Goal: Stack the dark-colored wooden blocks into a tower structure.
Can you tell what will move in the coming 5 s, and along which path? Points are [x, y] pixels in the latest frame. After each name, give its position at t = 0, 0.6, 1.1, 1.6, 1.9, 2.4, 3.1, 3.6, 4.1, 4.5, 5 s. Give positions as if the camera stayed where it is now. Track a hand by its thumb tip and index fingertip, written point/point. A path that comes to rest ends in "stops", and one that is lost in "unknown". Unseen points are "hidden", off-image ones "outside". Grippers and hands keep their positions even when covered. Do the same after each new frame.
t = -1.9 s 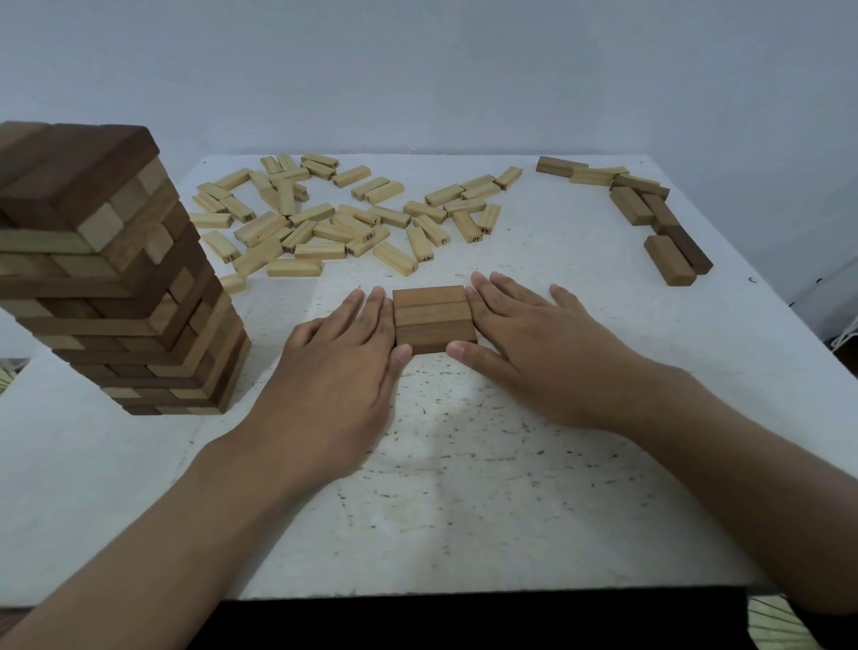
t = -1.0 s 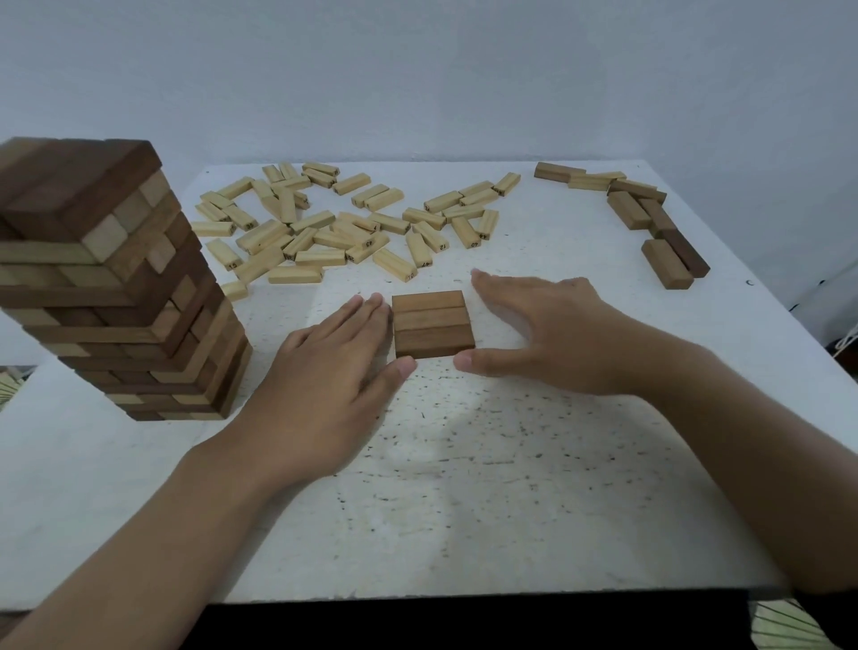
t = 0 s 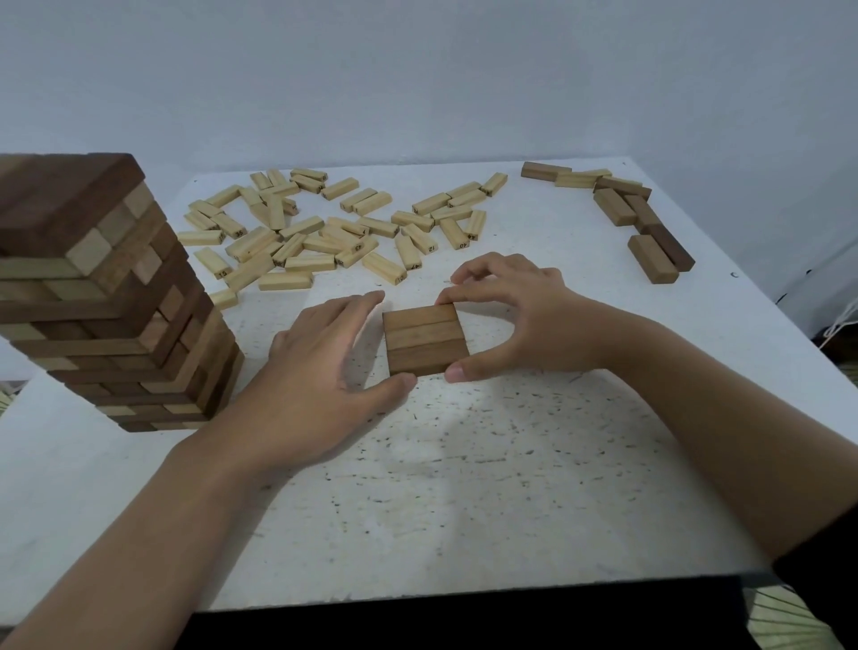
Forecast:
row of three brown wooden blocks: [425, 339] [432, 358] [434, 361] [437, 298] [450, 254] [402, 103] outside outside [21, 172] [26, 174] [19, 171]
left hand: [420, 366]/[388, 279] [437, 392]/[412, 328] [432, 405]/[415, 339] [422, 337]/[401, 276] [429, 301]/[405, 225] unknown
right hand: [444, 378]/[431, 307] [456, 396]/[432, 319] [463, 396]/[443, 327] [472, 321]/[445, 268] [490, 275]/[462, 213] [485, 172]/[440, 63] outside outside/[31, 121] outside/[63, 140] outside/[67, 138] outside/[53, 118]

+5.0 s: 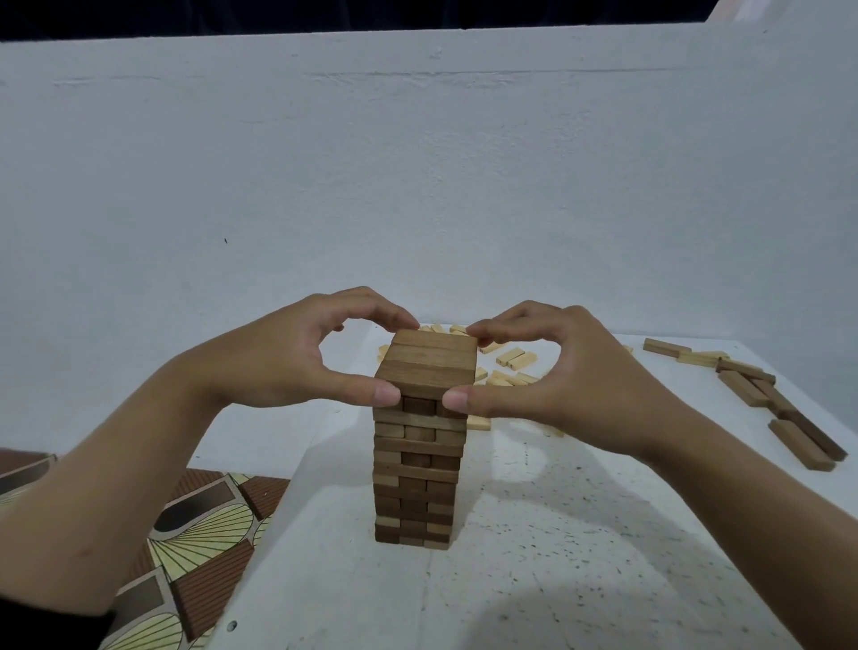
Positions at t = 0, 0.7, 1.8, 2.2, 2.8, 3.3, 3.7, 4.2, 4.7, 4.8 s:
medium brown wooden block: [666, 347] [666, 347] [666, 347] [666, 347] [669, 347] [675, 358] [669, 369] [656, 372] [644, 423] [637, 437]
dark brown wooden block: [747, 370] [747, 370] [747, 370] [747, 370] [747, 370] [728, 370] [714, 384] [710, 377] [712, 422] [700, 444]
tan brown wooden block: [743, 387] [743, 387] [743, 387] [743, 387] [755, 391] [721, 395] [709, 402] stops
left hand: [400, 387]/[420, 329] [442, 291]/[454, 298] [711, 434]/[705, 413] [693, 382]/[695, 365] [714, 368]/[709, 368] [674, 367]/[674, 360] [662, 367]/[671, 357] [678, 382]/[669, 357] [698, 419]/[664, 396] [691, 434]/[657, 410]
right hand: [453, 403]/[455, 336] [535, 321]/[526, 340] [760, 439]/[761, 414] [750, 407]/[756, 404] [738, 378]/[738, 387] [734, 374]/[721, 372] [731, 384]/[715, 382] [732, 378]/[709, 373] [712, 401]/[701, 398] [705, 423]/[690, 427]

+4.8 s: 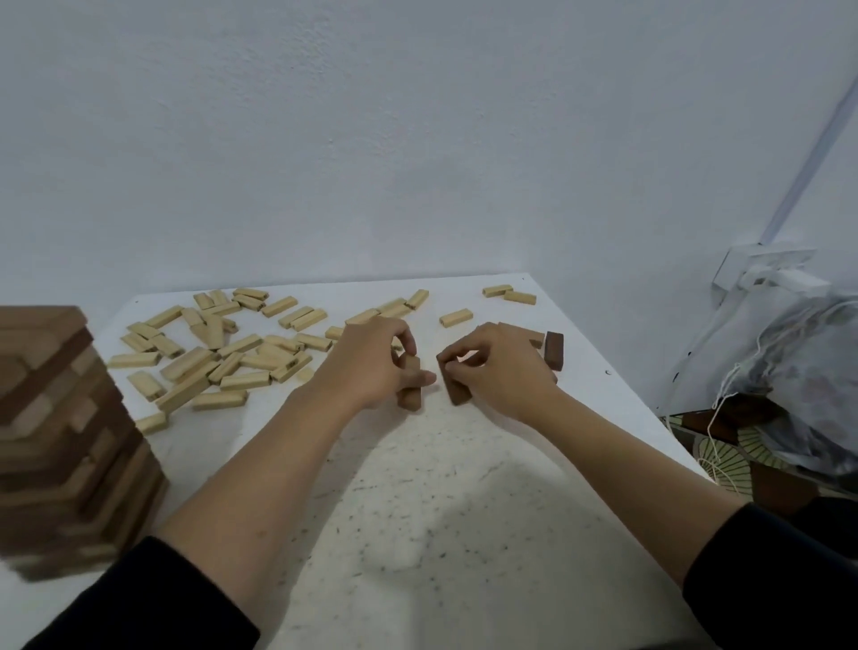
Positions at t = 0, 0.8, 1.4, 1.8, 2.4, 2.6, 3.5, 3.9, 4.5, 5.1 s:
medium brown wooden block: [410, 383] [395, 427] [373, 430] [370, 430] [309, 454] [316, 461] [321, 468] [325, 467] [324, 470] [324, 475]
dark brown wooden block: [454, 381] [447, 394] [447, 394] [396, 427] [331, 450] [341, 452] [346, 462] [348, 462] [347, 465] [348, 470]
tan brown wooden block: [485, 338] [483, 338] [460, 363] [399, 397] [356, 439] [364, 438] [370, 456] [373, 454] [373, 460] [372, 463]
left hand: [439, 374]/[413, 355] [408, 432]/[425, 396] [394, 422]/[411, 396] [390, 446]/[383, 408] [339, 475]/[344, 422] [355, 489]/[339, 401] [347, 492]/[335, 411] [349, 492]/[329, 416] [350, 497]/[337, 425] [353, 511]/[335, 426]
right hand: [455, 361]/[440, 367] [481, 364]/[476, 377] [468, 371]/[455, 373] [409, 409]/[393, 404] [356, 464]/[347, 411] [360, 483]/[354, 403] [366, 491]/[349, 420] [366, 493]/[351, 418] [363, 498]/[346, 432] [367, 505]/[348, 428]

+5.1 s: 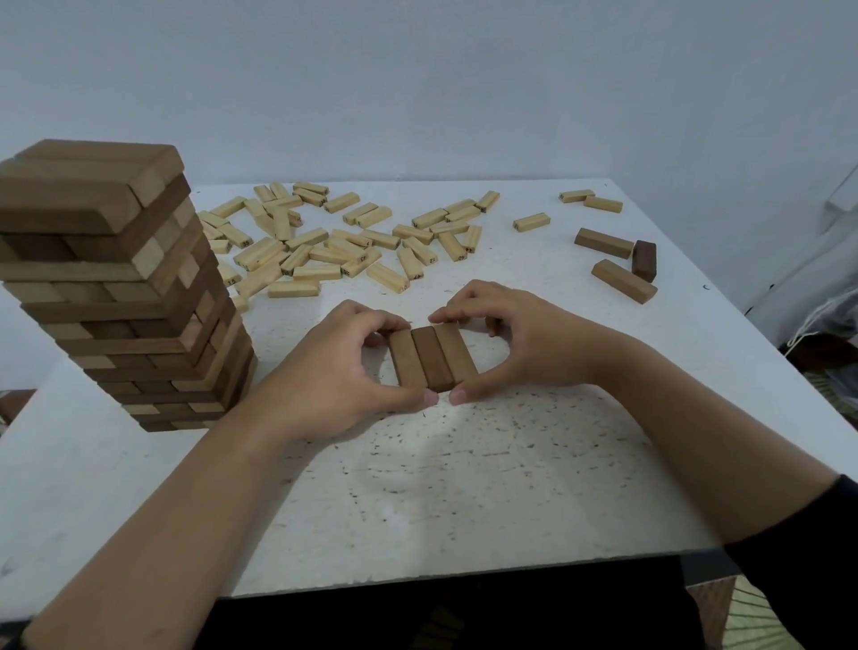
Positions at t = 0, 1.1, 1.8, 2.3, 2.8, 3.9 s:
medium brown wooden block: [408, 360] [412, 341] [408, 204] [222, 62] outside [18, 155]
dark brown wooden block: [432, 358] [440, 339] [454, 200] [293, 65] [41, 90] [72, 155]
tan brown wooden block: [456, 354] [467, 336] [497, 198] [361, 65] [106, 89] [122, 152]
left hand: [440, 394]/[415, 316] [444, 384]/[429, 306] [473, 264]/[452, 150] [221, 113]/outside outside/[33, 58] outside/[74, 133]
right hand: [451, 392]/[428, 319] [459, 378]/[438, 308] [475, 251]/[470, 181] [315, 145]/[316, 60] outside/[16, 62] outside/[63, 119]

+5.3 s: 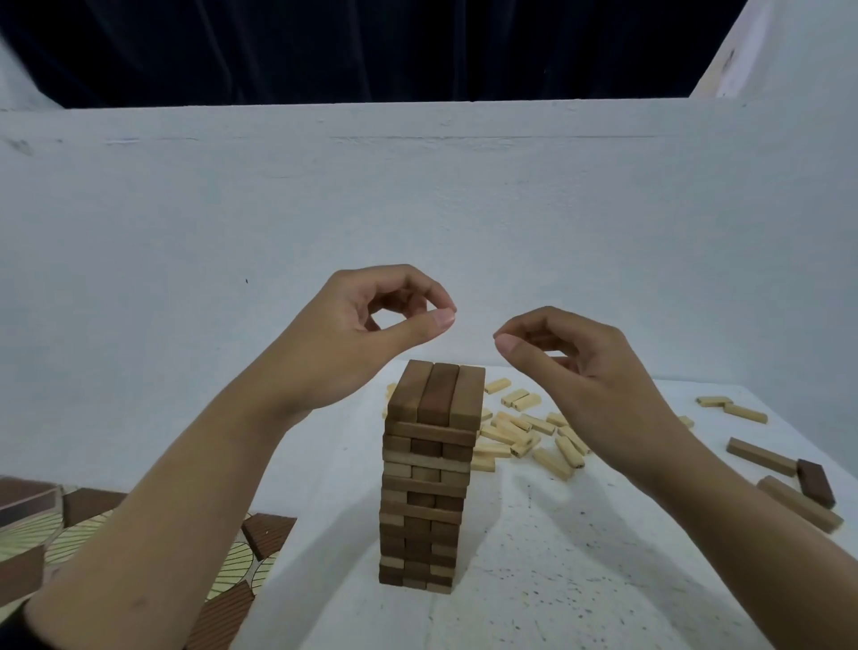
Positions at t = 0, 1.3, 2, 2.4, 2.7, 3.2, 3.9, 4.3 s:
brown wooden block: [761, 457] [761, 457] [719, 458] [663, 499] [627, 525] [613, 525] [604, 527] [597, 524]
dark reddish-brown wooden block: [815, 482] [834, 485] [778, 478] [706, 490] [661, 503] [643, 499] [656, 520] [661, 533]
warm brown wooden block: [799, 503] [795, 493] [772, 497] [710, 522] [655, 532] [644, 524] [646, 525] [636, 525]
left hand: [454, 314]/[458, 316] [749, 472]/[746, 445] [713, 475]/[736, 450] [678, 523]/[666, 520] [664, 549]/[633, 522] [657, 551]/[634, 486] [650, 554]/[635, 500] [636, 557]/[604, 469]
right hand: [500, 334]/[493, 343] [788, 481]/[803, 485] [754, 475]/[752, 479] [679, 485]/[682, 504] [624, 489]/[624, 505] [631, 499]/[616, 486] [645, 519]/[622, 489] [651, 567]/[617, 494]

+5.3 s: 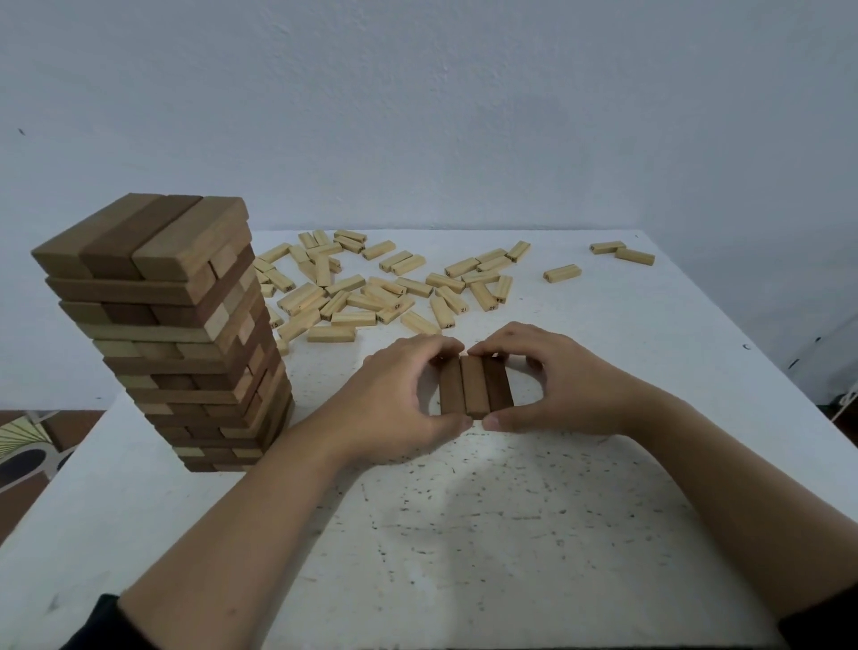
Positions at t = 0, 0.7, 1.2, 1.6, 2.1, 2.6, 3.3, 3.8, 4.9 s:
brown wooden block: [452, 387] [454, 385] [466, 359] [482, 353] [482, 344] [479, 344] [480, 343] [481, 343] [483, 360]
dark reddish-brown wooden block: [497, 383] [501, 393] [479, 398] [480, 390] [484, 381] [482, 378] [485, 379] [485, 379] [489, 397]
warm brown wooden block: [475, 386] [478, 381] [469, 376] [480, 370] [483, 361] [481, 360] [483, 359] [483, 359] [487, 376]
left hand: [474, 417]/[466, 343] [489, 401]/[487, 376] [478, 409]/[477, 306] [478, 395]/[463, 317] [479, 384]/[447, 329] [474, 380]/[441, 329] [488, 389]/[456, 304] [479, 388]/[466, 303] [484, 410]/[463, 347]
right hand: [482, 419]/[467, 352] [494, 384]/[480, 365] [476, 375]/[496, 363] [479, 401]/[485, 349] [498, 395]/[513, 330] [496, 383]/[511, 333] [498, 386]/[508, 314] [495, 384]/[494, 328] [510, 406]/[494, 342]

